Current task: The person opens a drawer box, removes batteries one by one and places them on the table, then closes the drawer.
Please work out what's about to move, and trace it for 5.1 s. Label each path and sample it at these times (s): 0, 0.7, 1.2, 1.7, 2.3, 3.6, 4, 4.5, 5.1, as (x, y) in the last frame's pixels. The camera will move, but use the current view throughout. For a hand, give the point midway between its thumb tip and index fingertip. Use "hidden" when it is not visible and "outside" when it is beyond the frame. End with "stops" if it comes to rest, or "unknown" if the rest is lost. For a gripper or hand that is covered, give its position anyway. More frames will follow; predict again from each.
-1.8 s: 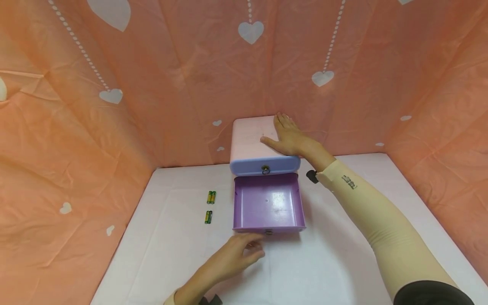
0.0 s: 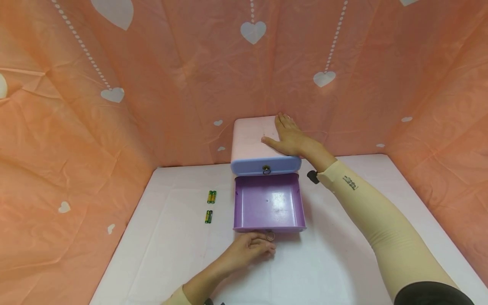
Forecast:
purple plastic drawer: (269, 206) (269, 206) (269, 206) (268, 202) (269, 195) (267, 184) (267, 183) stops
left hand: (269, 243) (269, 242) (269, 242) (268, 234) (270, 218) (269, 196) (269, 192) stops

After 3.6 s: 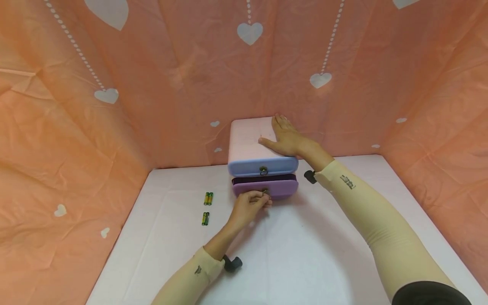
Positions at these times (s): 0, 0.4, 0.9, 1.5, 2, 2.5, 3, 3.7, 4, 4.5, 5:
left hand: (267, 198) (266, 193) (266, 191) (266, 190) (265, 189) (260, 194) (256, 202) (259, 202) (260, 202) stops

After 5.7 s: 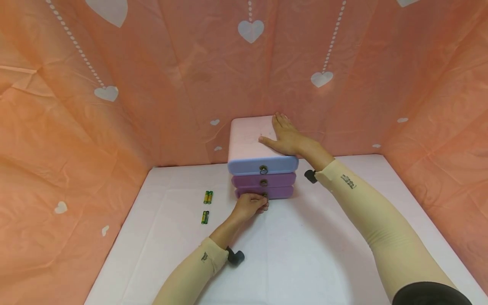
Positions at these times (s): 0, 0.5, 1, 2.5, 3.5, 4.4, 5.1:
purple plastic drawer: (265, 192) (265, 192) (265, 194) (265, 199) (265, 203) (265, 208) (266, 211)
left hand: (263, 201) (263, 201) (263, 203) (262, 214) (261, 223) (261, 233) (262, 240)

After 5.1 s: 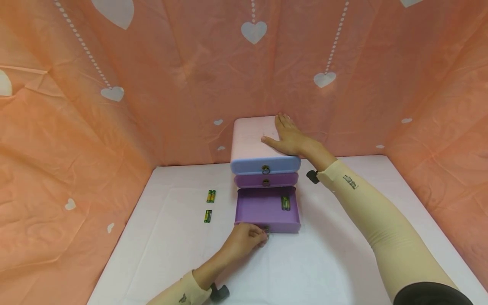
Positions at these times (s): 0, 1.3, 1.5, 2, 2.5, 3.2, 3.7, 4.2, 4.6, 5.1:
left hand: (264, 239) (268, 252) (268, 253) (266, 256) (266, 255) (270, 232) (275, 217) (279, 213) stops

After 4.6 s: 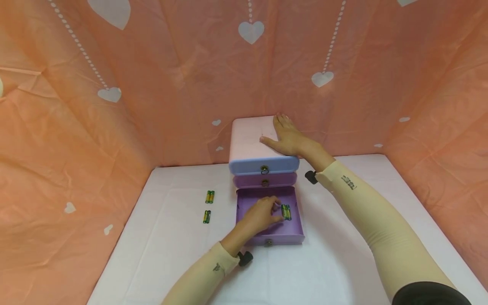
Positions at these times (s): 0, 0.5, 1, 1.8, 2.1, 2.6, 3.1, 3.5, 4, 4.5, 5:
green and yellow battery: (284, 212) (284, 212) (284, 212) (282, 212) (280, 211) (274, 212) (263, 212) (251, 214) (238, 217) (223, 222) (212, 228)
left hand: (280, 213) (280, 213) (281, 213) (280, 213) (278, 214) (272, 214) (260, 214) (249, 216) (236, 218) (221, 223) (209, 230)

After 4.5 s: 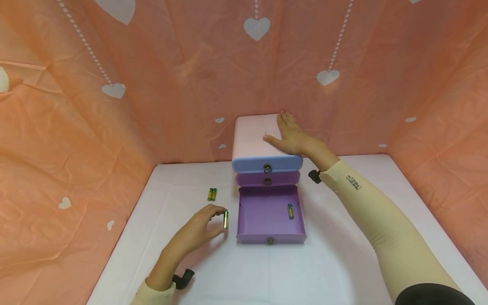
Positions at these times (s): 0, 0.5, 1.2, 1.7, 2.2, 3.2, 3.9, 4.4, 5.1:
green and yellow battery: (226, 220) (214, 226) (208, 233) stops
left hand: (223, 221) (211, 227) (204, 234) (203, 235) (203, 235) (210, 226) (233, 216) (248, 213) (268, 212)

